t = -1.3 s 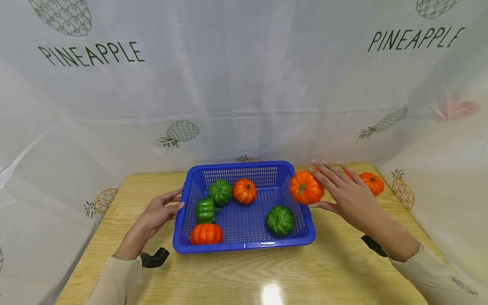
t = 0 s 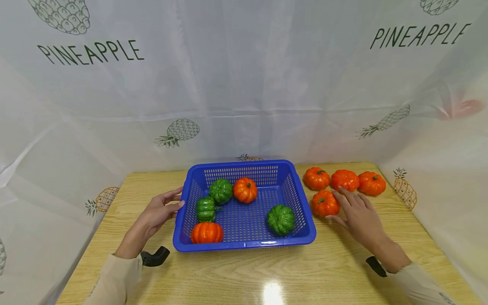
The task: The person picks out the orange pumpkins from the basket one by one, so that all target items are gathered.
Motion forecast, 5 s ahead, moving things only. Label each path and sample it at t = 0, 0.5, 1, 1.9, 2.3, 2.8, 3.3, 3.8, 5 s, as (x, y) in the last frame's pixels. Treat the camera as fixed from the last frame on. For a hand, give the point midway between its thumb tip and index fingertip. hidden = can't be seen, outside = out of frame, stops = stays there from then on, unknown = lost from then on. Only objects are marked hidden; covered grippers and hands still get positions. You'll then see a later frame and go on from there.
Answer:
right hand: (334, 205) (332, 206) (334, 201) (287, 187) (266, 190) (255, 192) (252, 191) (247, 194) (245, 199)

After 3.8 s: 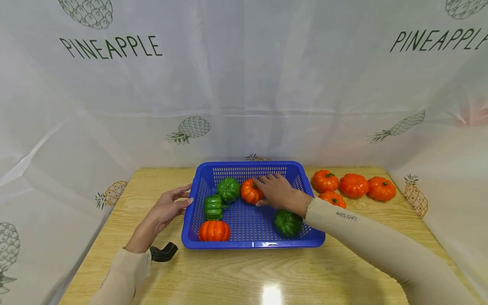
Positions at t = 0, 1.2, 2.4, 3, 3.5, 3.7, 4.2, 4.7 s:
orange pumpkin: (252, 191) (252, 199) (290, 195) (326, 193) (349, 200) (356, 202) (365, 206) (367, 209)
right hand: (255, 194) (253, 199) (295, 194) (332, 193) (356, 201) (362, 204) (371, 207) (372, 212)

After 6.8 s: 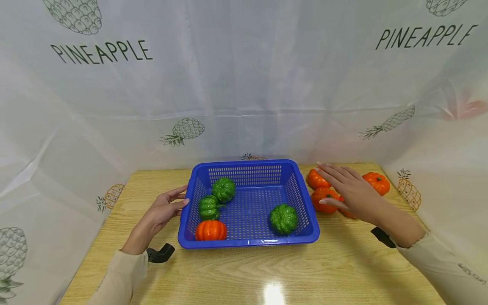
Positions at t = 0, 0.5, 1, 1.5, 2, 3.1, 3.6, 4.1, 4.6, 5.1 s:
orange pumpkin: (210, 231) (210, 231) (210, 231) (210, 231) (210, 231) (216, 230) (229, 213) (259, 199) (285, 196) (301, 196)
right hand: (320, 187) (270, 194) (239, 211) (219, 229) (213, 238) (212, 234) (231, 215) (262, 201) (290, 197) (308, 196)

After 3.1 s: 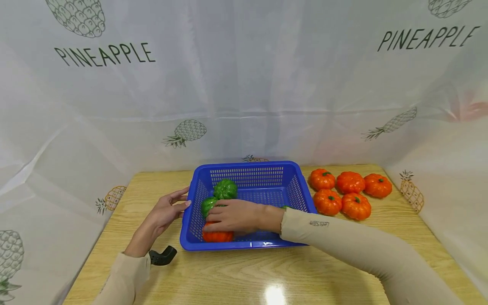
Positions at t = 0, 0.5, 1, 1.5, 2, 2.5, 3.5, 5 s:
orange pumpkin: (218, 232) (231, 215) (261, 201) (287, 198) (304, 198) (326, 199) (372, 201) (388, 209)
right hand: (214, 236) (233, 217) (265, 202) (292, 199) (311, 198) (334, 200) (382, 204) (398, 212)

